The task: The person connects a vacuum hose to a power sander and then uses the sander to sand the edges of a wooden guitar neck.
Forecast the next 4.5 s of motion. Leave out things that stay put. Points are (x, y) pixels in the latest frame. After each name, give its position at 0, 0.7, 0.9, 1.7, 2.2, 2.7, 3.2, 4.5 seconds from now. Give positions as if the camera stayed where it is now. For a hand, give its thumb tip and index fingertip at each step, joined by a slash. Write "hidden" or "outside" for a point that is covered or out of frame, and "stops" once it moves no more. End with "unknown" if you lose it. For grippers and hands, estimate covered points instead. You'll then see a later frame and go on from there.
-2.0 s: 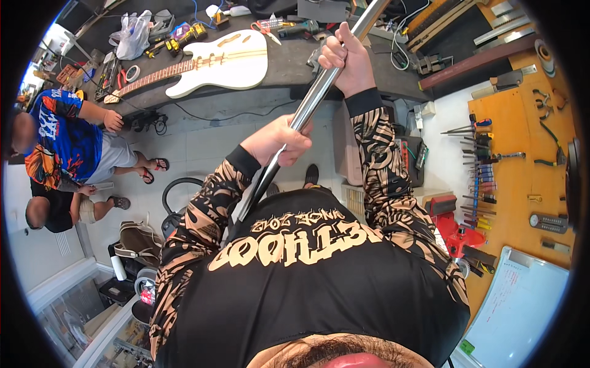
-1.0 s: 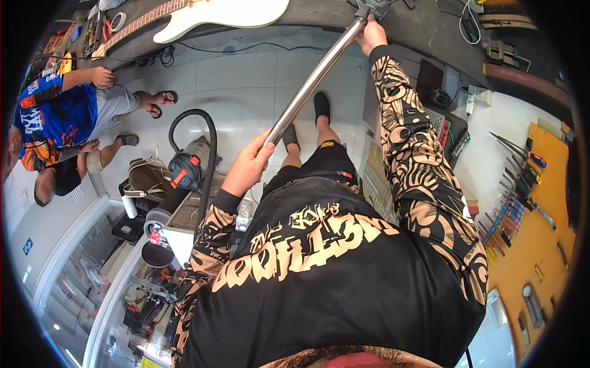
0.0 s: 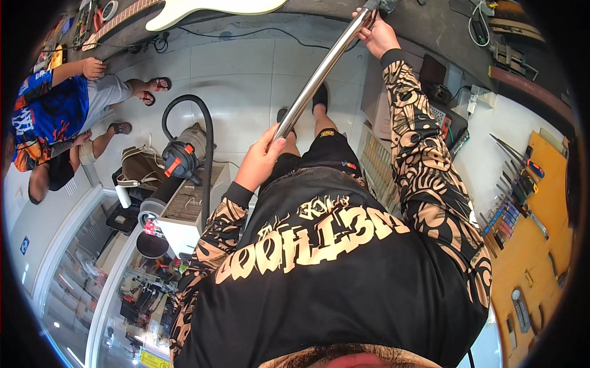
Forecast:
metal vacuum tube: (321, 74) (314, 74) (315, 75) (296, 68) (360, 150) (336, 134) (348, 132) (342, 105)
black vacuum hose: (206, 114) (212, 116) (209, 121) (208, 125) (188, 145) (168, 158) (167, 159) (165, 165)
left hand: (281, 138)/(280, 124) (278, 131)/(281, 123) (280, 134)/(283, 125) (253, 134)/(254, 145) (283, 169)/(275, 157) (207, 178)/(203, 172) (213, 176)/(204, 172) (207, 194)/(202, 190)
right hand: (374, 10)/(357, 9) (368, 11)/(358, 11) (367, 10)/(356, 10) (378, 18)/(370, 18) (288, 146)/(303, 131) (408, 111)/(420, 107) (343, 126)/(340, 123) (262, 139)/(262, 133)

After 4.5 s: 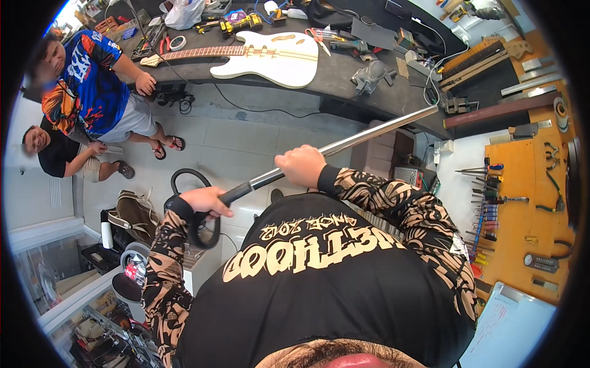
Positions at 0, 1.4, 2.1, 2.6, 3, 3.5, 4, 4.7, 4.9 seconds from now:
metal vacuum tube: (348, 144) (374, 191) (367, 190) (379, 194) (387, 166) hidden hidden hidden hidden
black vacuum hose: (198, 177) (284, 140) (316, 121) (315, 101) (275, 113) (215, 142) (236, 143) (240, 161) (226, 163)
left hand: (230, 215)/(224, 212) (292, 168)/(282, 168) (324, 156)/(316, 147) (324, 138)/(326, 123) (313, 143)/(302, 128) (282, 131)/(264, 109) (310, 126)/(286, 107) (336, 123)/(319, 99) (331, 123)/(317, 98)
right hand: (290, 168)/(290, 166) (364, 189)/(363, 199) (376, 151)/(379, 149) (380, 159)/(385, 156) (380, 166)/(382, 164) (319, 126)/(312, 122) (286, 53)/(287, 54) (325, 52)/(330, 70) (333, 51)/(335, 70)

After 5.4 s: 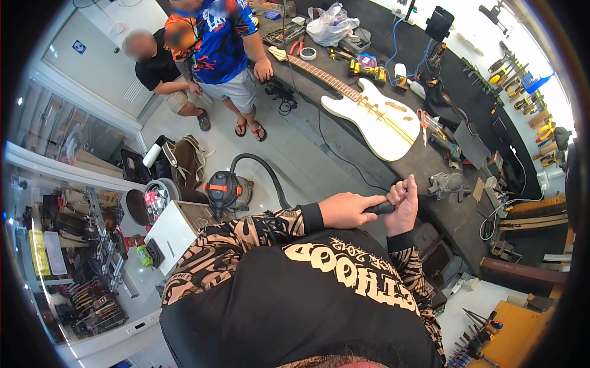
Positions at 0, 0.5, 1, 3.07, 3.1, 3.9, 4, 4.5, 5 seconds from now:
black vacuum hose: (270, 171) (288, 162) (336, 160) (322, 164) (322, 164) (329, 162) (327, 161) (337, 137) (385, 143)
left hand: (373, 219)/(382, 198) (387, 206)/(394, 186) (392, 184)/(393, 167) (416, 189)/(416, 184) (417, 189)/(416, 184) (394, 187)/(385, 183) (387, 185)/(379, 180) (364, 155)/(361, 145) (384, 143)/(379, 140)
right hand: (413, 175)/(406, 188) (415, 173)/(413, 176) (497, 152)/(512, 158) (419, 191)/(410, 190) (420, 191)/(411, 190) (399, 198)/(387, 206) (388, 181)/(377, 190) (372, 160)/(361, 168) (389, 184)/(382, 187)

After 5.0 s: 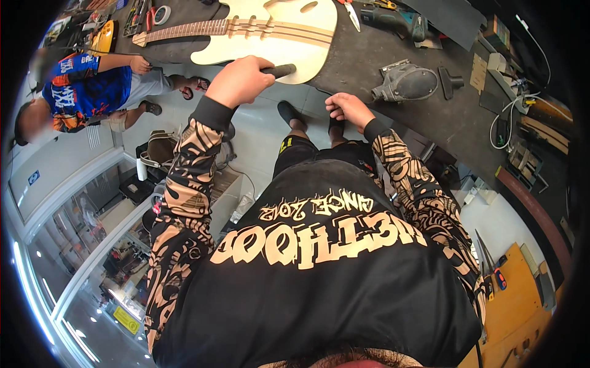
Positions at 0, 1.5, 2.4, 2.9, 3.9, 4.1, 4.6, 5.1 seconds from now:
black vacuum hose: (277, 71) (278, 103) (232, 111) (223, 112) (208, 115) (213, 108) (221, 100) (214, 97)
left hand: (269, 78)/(269, 70) (337, 43)/(326, 47) (306, 102)/(306, 94) (328, 78)/(321, 85) (260, 148)/(261, 128) (250, 137)/(250, 115) (250, 115)/(250, 99) (238, 110)/(239, 93)
right hand: (332, 97)/(325, 103) (341, 108)/(335, 111) (341, 111)/(335, 114) (347, 102)/(336, 108) (306, 79)/(300, 56) (299, 66)/(310, 40) (299, 87)/(289, 66) (286, 64)/(280, 44)

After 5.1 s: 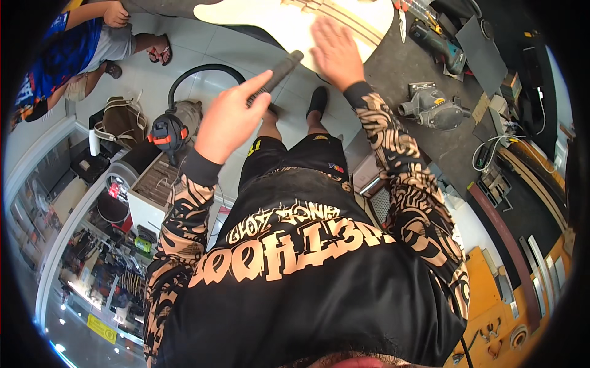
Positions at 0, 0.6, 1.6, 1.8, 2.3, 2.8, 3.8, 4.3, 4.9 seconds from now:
black vacuum hose: (230, 71) (239, 50) (227, 38) (169, 59) (176, 78) (203, 59) (214, 57) (230, 24) (230, 24)
unfinished wooden electric guitar: (295, 11) (295, 11) (295, 11) (295, 11) (295, 11) (295, 11) (295, 11) (295, 11) outside
left hand: (265, 95)/(265, 72) (309, 81)/(314, 60) (263, 120)/(260, 90) (231, 123)/(222, 103) (203, 142)/(197, 138) (176, 133)/(170, 125) (224, 117)/(220, 108) (184, 36)/(188, 17) outside
right hand: (312, 47)/(313, 23) (359, 50)/(379, 31) (276, 50)/(286, 67) (240, 45)/(257, 57) (230, 82)/(239, 80) (242, 120)/(246, 114) (209, 124)/(210, 109) (364, 58)/(365, 54) (369, 52)/(373, 67)

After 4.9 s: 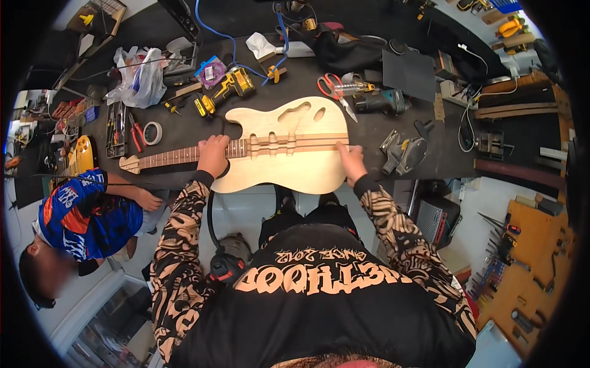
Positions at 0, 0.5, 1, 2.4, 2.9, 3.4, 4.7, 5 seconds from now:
unfinished wooden electric guitar: (267, 145) (261, 160) (247, 152) (239, 162) (232, 165) (241, 167) (221, 179) (225, 178)
left hand: (220, 152)/(227, 144) (234, 161)/(240, 153) (234, 155)/(242, 149) (221, 176)/(208, 153) (231, 176)/(213, 156) (236, 178)/(230, 163) (218, 186)/(214, 166) (219, 186)/(213, 166)
right hand: (337, 144)/(346, 148) (382, 151)/(368, 148) (341, 154)/(346, 133) (350, 176)/(352, 150) (340, 176)/(346, 152) (345, 180)/(343, 156) stops

